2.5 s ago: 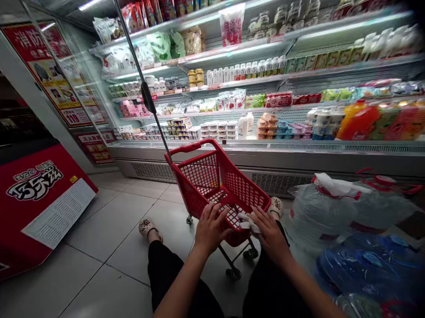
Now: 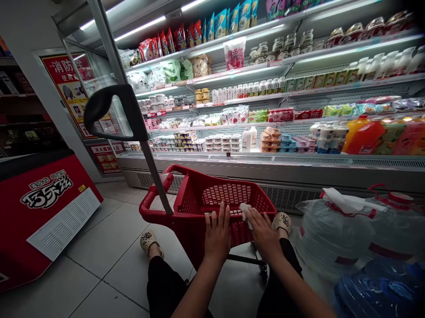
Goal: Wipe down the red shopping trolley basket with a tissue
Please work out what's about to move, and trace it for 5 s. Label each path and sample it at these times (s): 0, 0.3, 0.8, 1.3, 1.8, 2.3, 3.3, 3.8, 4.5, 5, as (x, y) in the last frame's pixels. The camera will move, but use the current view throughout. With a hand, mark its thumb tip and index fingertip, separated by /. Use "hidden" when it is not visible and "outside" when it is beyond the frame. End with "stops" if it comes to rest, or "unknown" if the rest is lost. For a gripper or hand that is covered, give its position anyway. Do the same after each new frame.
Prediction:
red shopping trolley: (214, 212) (213, 212) (213, 211) (214, 210) (214, 211) (214, 210) (214, 209) (214, 210) (214, 205) (218, 200)
white tissue: (246, 213) (229, 215) (228, 213) (265, 210) (227, 214) (226, 211) (227, 206) (256, 206) (224, 212) (233, 215)
left hand: (226, 232)/(230, 207) (220, 230)/(225, 208) (221, 227)/(225, 207) (220, 230)/(223, 209) (219, 228)/(223, 207) (210, 223)/(213, 204) (214, 225)/(215, 209) (207, 227)/(212, 210) (211, 202)/(198, 193) (207, 198)/(200, 185)
right hand: (256, 227)/(245, 210) (243, 229)/(229, 213) (239, 229)/(229, 211) (272, 223)/(264, 206) (236, 228)/(222, 211) (234, 222)/(222, 206) (238, 223)/(225, 207) (270, 219)/(255, 203) (235, 221)/(222, 208) (238, 218)/(232, 214)

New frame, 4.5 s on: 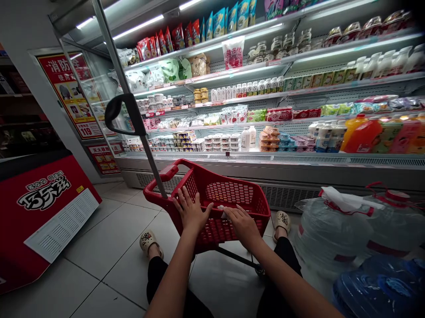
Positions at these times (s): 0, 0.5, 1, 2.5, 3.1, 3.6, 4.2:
red shopping trolley: (214, 205) (218, 200) (223, 200) (229, 204) stops
white tissue: (224, 212) (234, 215) (232, 225) (256, 238) (241, 236) (234, 236) (262, 228)
left hand: (211, 202)/(198, 193) (207, 198)/(200, 184) (203, 193)/(201, 185) (212, 221)/(211, 207) stops
right hand: (235, 220)/(222, 207) (238, 218)/(232, 213) (245, 234)/(228, 218) (275, 248)/(254, 231) (259, 257)/(237, 239) (239, 254)/(224, 234) (290, 241)/(276, 220)

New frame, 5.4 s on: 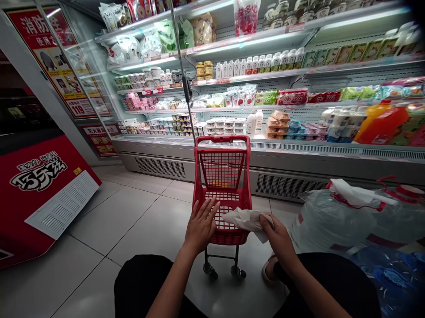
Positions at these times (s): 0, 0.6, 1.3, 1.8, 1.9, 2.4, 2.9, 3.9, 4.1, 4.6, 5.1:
white tissue: (247, 221) (236, 223) (246, 218) (239, 222) (241, 221) (245, 233) (244, 222) (242, 228) (253, 218) (244, 198) (215, 229)
left hand: (213, 219)/(220, 202) (220, 206)/(224, 212) (233, 207)/(235, 209) (223, 208)/(226, 203) (225, 215)/(230, 216) (231, 227)/(218, 228) (219, 217)/(219, 215) (217, 232)/(224, 228) (224, 233)/(236, 221) (222, 236)/(230, 219) (195, 210)/(180, 194)
right hand: (260, 216)/(254, 217) (244, 221)/(243, 214) (264, 194)/(239, 201) (249, 210)/(242, 207) (254, 207)/(247, 202) (260, 210)/(235, 219) (253, 215)/(241, 213) (248, 245)/(233, 240) (255, 222)/(242, 219) (248, 207)/(236, 200) (215, 239)/(202, 232)

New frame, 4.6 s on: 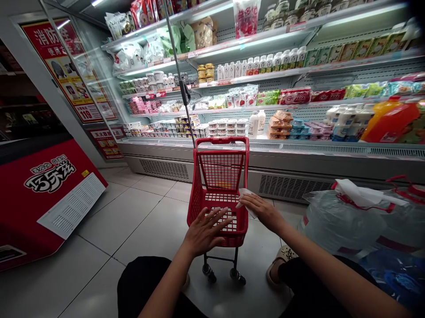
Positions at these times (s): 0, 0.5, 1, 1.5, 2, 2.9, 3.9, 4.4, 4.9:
red shopping trolley: (220, 193) (219, 190) (220, 189) (228, 188) (234, 187) (238, 188) (233, 189) stops
white tissue: (246, 199) (217, 230) (227, 205) (224, 227) (254, 193) (226, 213) (257, 187) (241, 197) (229, 203)
left hand: (224, 237)/(232, 220) (197, 211)/(182, 195) (213, 217)/(200, 198) (217, 220)/(206, 198) (220, 221)/(214, 197) (218, 219)/(215, 197) (212, 217)/(207, 195) (215, 218)/(211, 196) (213, 219)/(208, 196)
right hand: (250, 208)/(238, 201) (217, 240)/(204, 233) (234, 206)/(221, 199) (225, 227)/(210, 219) (253, 202)/(241, 189) (229, 227)/(215, 214) (267, 196)/(251, 183) (247, 209)/(234, 194) (241, 214)/(225, 202)

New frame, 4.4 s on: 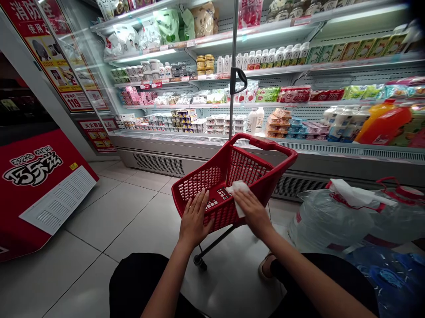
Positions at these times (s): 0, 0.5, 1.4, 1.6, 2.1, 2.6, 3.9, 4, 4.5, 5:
red shopping trolley: (230, 185) (230, 186) (232, 185) (231, 184) (226, 185) (221, 184) stops
white tissue: (238, 194) (226, 201) (244, 190) (257, 181) (235, 192) (237, 187) (229, 210) (231, 215) (251, 203) (262, 213)
left hand: (211, 216)/(209, 193) (210, 216)/(205, 193) (215, 216)/(212, 194) (219, 216)/(215, 194) (233, 223)/(229, 197) (218, 224)/(212, 194) (223, 225)/(223, 197) (227, 227)/(228, 199) (234, 212)/(233, 188) (240, 211)/(238, 187)
right hand: (245, 207)/(232, 192) (238, 212)/(222, 200) (256, 203)/(242, 191) (267, 196)/(255, 180) (243, 207)/(228, 192) (247, 201)/(229, 185) (232, 226)/(224, 204) (235, 227)/(225, 205) (252, 222)/(247, 199) (263, 227)/(256, 206)

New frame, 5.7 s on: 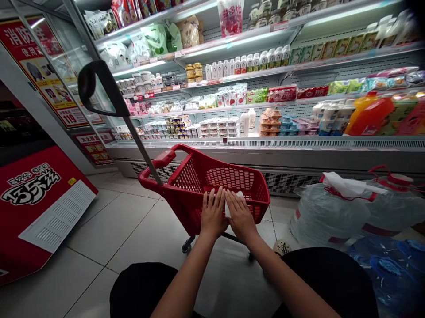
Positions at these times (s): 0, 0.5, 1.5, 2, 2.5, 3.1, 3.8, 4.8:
white tissue: (233, 202) (251, 196) (230, 196) (224, 197) (228, 199) (224, 200) (217, 200) (216, 201)
left hand: (227, 214)/(226, 189) (212, 205)/(211, 186) (221, 208)/(222, 187) (209, 205)/(211, 187) (205, 207)/(209, 186) (207, 205)/(211, 184) stops
right hand: (232, 214)/(227, 193) (243, 203)/(242, 186) (227, 205)/(219, 189) (222, 201)/(216, 188) (231, 203)/(222, 191) (224, 202)/(214, 190) (217, 202)/(208, 189) (220, 208)/(207, 190)

